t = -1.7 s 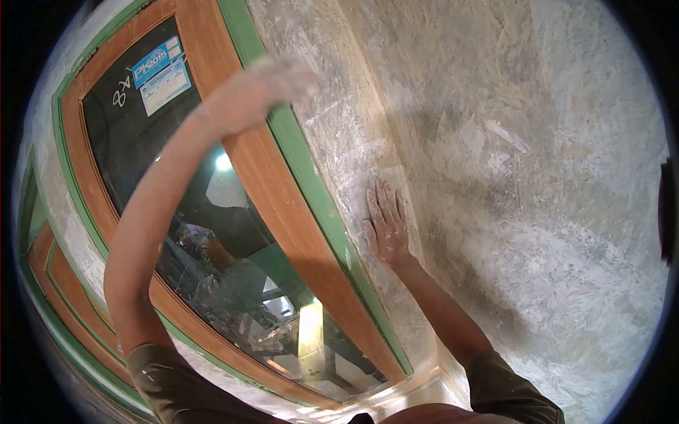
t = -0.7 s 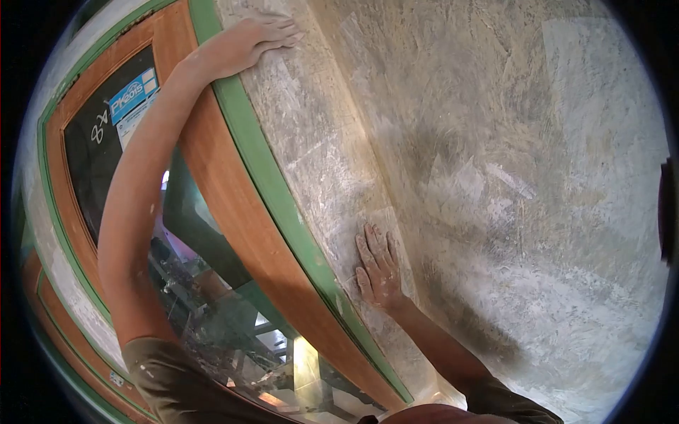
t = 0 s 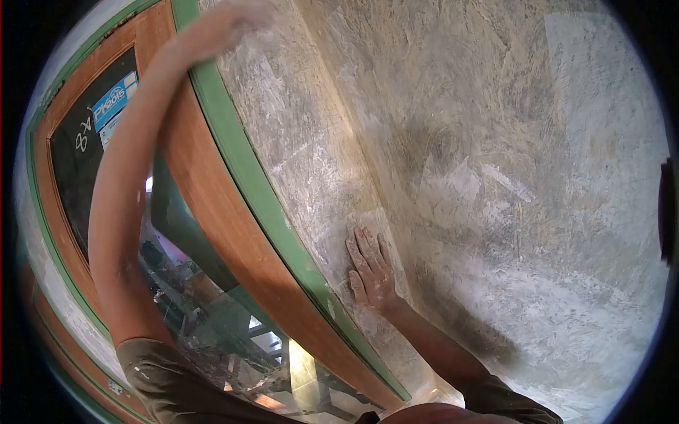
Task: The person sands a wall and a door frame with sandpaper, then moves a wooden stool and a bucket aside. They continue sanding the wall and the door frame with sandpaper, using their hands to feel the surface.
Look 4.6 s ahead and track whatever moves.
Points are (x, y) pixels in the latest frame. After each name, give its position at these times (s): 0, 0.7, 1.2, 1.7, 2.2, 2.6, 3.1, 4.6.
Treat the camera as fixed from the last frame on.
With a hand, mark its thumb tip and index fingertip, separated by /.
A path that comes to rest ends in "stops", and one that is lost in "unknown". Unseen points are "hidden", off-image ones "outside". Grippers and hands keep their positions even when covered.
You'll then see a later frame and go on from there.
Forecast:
folded sandpaper: (250, 15) outside (226, 10) (539, 94) (476, 23) (475, 25) (547, 9) hidden
left hand: (243, 20)/(264, 9) (240, 11)/(262, 4) outside/(250, 1) (540, 100)/(570, 72) (509, 58)/(517, 8) (516, 61)/(526, 70) (580, 60)/(585, 34) unknown
right hand: (352, 272)/(350, 242) (359, 275)/(355, 244) (392, 301)/(390, 270) unknown

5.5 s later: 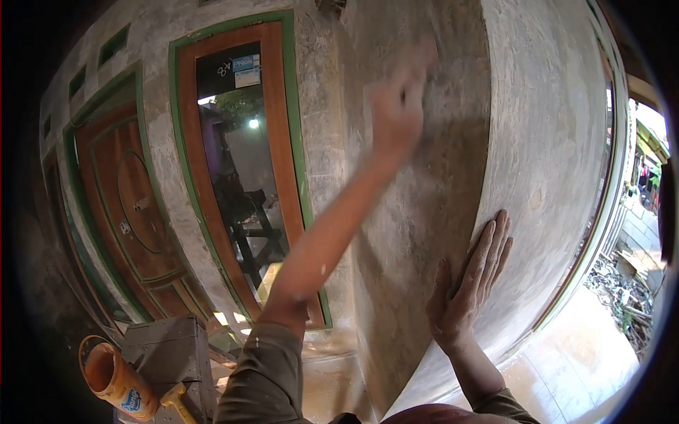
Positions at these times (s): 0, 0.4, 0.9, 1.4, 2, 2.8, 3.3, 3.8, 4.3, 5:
folded sandpaper: (408, 69) (405, 252) (306, 377) (280, 390) (255, 414) hidden hidden hidden hidden hidden
wooden stool: (170, 366) (170, 366) (170, 366) (170, 366) (170, 366) (186, 392) (229, 392) (269, 382) (263, 378) (248, 361)
orange plastic bucket: (119, 384) (119, 384) (119, 384) (119, 384) (119, 384) (125, 395) (156, 390) (204, 367) (216, 358) (221, 333)
yellow scraper: (178, 405) (178, 405) (178, 405) (178, 405) (178, 405) outside outside outside (298, 417) (281, 396)
left hand: (419, 70)/(429, 55) (395, 263)/(407, 257) (300, 377)/(295, 369) outside outside outside outside/(179, 418) (196, 393)/(203, 392) (204, 375)/(218, 366) (209, 369)/(219, 366)
right hand: (452, 257)/(492, 223) (443, 275)/(481, 236) (313, 385)/(313, 368) (281, 387)/(276, 381) (243, 416)/(241, 412) outside outside outside outside (292, 422)/(299, 423)

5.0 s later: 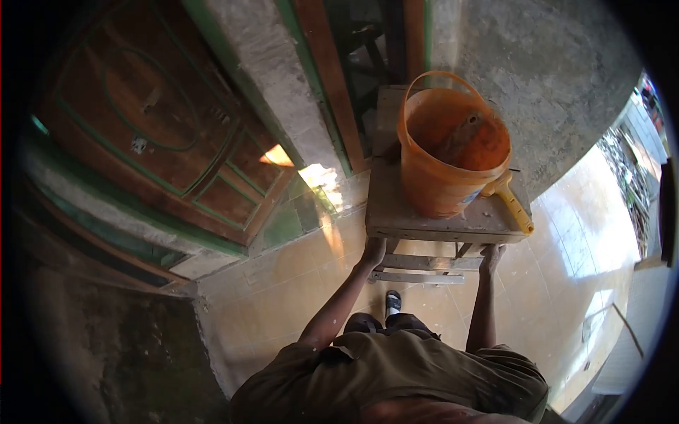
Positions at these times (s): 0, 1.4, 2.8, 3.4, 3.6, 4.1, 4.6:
folded sandpaper: hidden (370, 260) (230, 19) outside outside outside outside
wooden stool: (440, 185) (458, 146) stops
orange plastic bucket: (451, 151) (496, 162) stops
left hand: (373, 228)/(375, 220) (363, 253)/(376, 238) (230, 31)/(243, 18) outside outside outside outside
right hand: (496, 236)/(493, 238) (363, 256)/(367, 248) (303, 68)/(309, 55) (297, 64)/(310, 48) stops

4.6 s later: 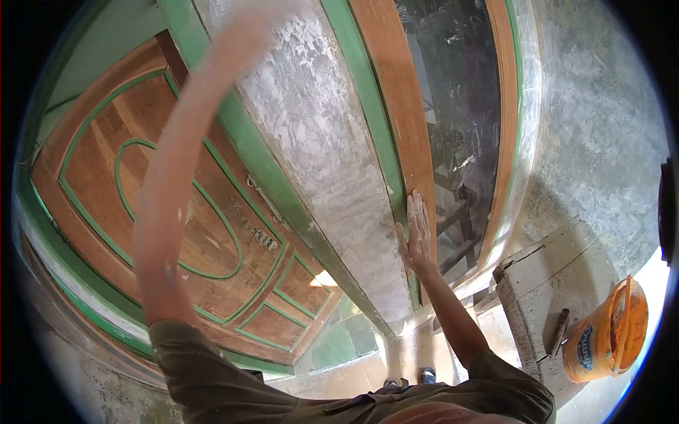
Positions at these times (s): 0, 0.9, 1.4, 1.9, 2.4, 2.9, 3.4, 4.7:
folded sandpaper: (265, 11) outside (323, 59) (216, 15) (235, 67) (248, 39) (297, 59) (293, 8)
left hand: (263, 26)/(286, 23) outside (282, 14)/(305, 13) (213, 36)/(231, 22) (228, 93)/(252, 94) (234, 63)/(254, 48) (278, 68)/(297, 59) (272, 24)/(293, 15)
right hand: (400, 224)/(413, 198) (374, 238)/(410, 197) unknown

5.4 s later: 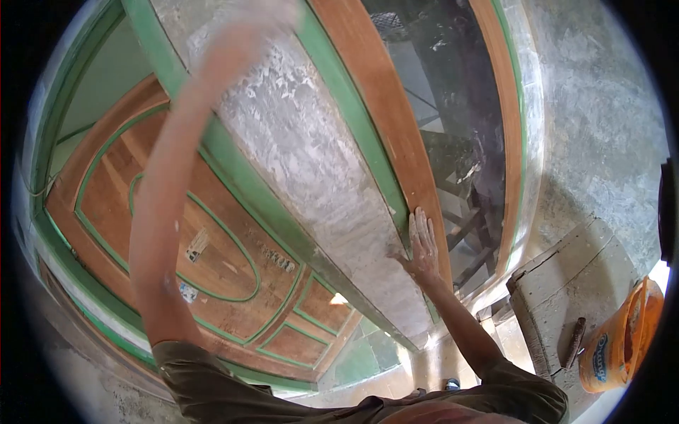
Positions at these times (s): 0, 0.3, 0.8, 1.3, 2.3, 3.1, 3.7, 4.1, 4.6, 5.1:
folded sandpaper: (271, 13) (178, 27) (229, 70) (191, 56) (237, 123) (302, 171) (340, 172) (358, 195) (345, 215) (365, 314)
left hand: (260, 37)/(275, 26) (189, 42)/(203, 19) (245, 85)/(269, 73) (202, 67)/(222, 53) (241, 150)/(262, 144) (298, 181)/(320, 178) (301, 155)/(313, 147) (362, 209)/(382, 205) (350, 220)/(364, 214) (354, 311)/(358, 306)

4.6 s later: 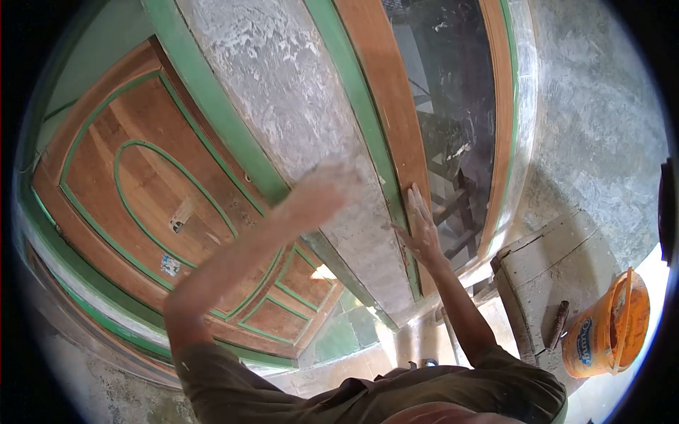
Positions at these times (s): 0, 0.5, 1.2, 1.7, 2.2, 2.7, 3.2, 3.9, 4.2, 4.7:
folded sandpaper: (337, 180) (351, 284) (388, 360) (448, 360) (409, 322) (298, 184) (355, 166) (376, 173) (299, 101) (321, 144)
left hand: (342, 186)/(356, 181) (340, 281)/(344, 276) (382, 357)/(387, 348) (446, 365)/(455, 346) (408, 328)/(402, 321) (296, 198)/(312, 186) (354, 187)/(368, 180) (376, 192)/(386, 189) (298, 135)/(311, 127) (271, 121)/(285, 108)
right hand: (396, 226)/(413, 192) (359, 292)/(361, 273) (384, 359)/(393, 351) (451, 362)/(457, 350) (405, 338)/(403, 318) (399, 219)/(415, 193) (428, 210)/(441, 190) (455, 225)/(466, 204) (466, 228)/(477, 208) (408, 212)/(426, 187)

